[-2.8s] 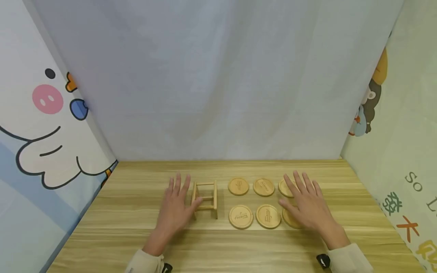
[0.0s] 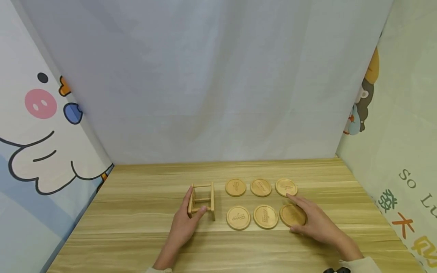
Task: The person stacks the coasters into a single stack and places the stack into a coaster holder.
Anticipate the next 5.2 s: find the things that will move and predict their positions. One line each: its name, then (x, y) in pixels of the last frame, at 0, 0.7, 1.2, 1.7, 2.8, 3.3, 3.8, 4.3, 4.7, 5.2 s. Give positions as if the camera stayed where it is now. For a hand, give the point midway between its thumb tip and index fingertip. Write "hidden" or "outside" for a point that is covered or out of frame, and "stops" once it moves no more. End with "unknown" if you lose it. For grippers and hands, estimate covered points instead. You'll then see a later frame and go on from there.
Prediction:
round wooden coaster: (293, 215) (293, 215) (293, 215) (294, 216) (294, 216) (290, 214) (283, 211) (278, 211) (271, 210) (268, 212)
right hand: (281, 207) (280, 209) (280, 209) (280, 212) (280, 211) (276, 208) (271, 206) (265, 206) (260, 205) (256, 208)

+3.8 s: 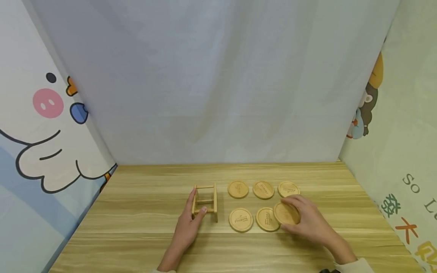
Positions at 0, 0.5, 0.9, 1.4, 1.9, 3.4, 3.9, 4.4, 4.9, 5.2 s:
round wooden coaster: (286, 214) (280, 213) (274, 212) (270, 214) stops
right hand: (273, 208) (268, 208) (262, 207) (259, 210) (257, 210) (257, 212) (257, 210) (255, 208) (248, 207) (245, 209)

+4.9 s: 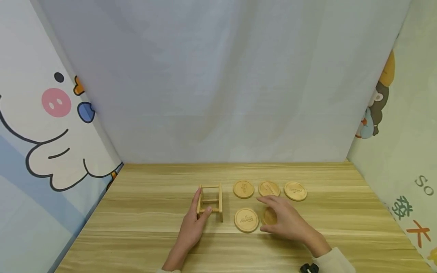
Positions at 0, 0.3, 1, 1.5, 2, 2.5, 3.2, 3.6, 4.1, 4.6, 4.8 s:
right hand: (254, 208) (251, 209) (246, 210) (242, 210) (239, 211) (240, 211) (239, 213) stops

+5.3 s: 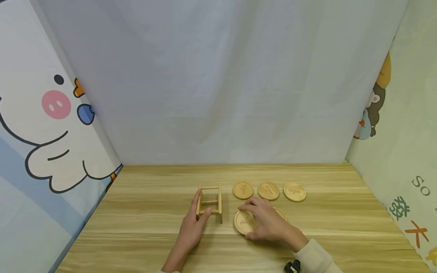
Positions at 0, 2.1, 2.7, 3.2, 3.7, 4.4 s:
round wooden coaster: (246, 222) (256, 218) (264, 217) (268, 217) (272, 216) (274, 215)
right hand: (238, 216) (247, 214) (254, 212) (258, 212) (261, 211) (263, 211)

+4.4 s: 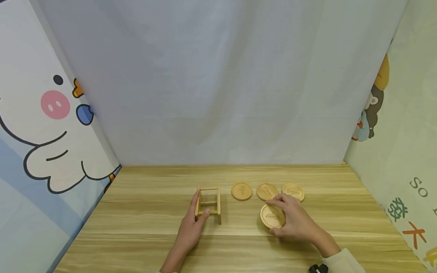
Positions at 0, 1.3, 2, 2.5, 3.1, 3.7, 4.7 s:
right hand: (262, 211) (264, 212) (263, 212) (262, 212) (263, 212) (264, 209) (271, 193)

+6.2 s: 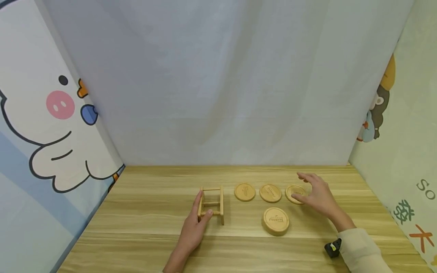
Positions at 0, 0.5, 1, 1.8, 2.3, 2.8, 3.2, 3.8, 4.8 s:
right hand: (287, 181) (287, 180) (286, 181) (286, 185) (285, 187) (286, 188) stops

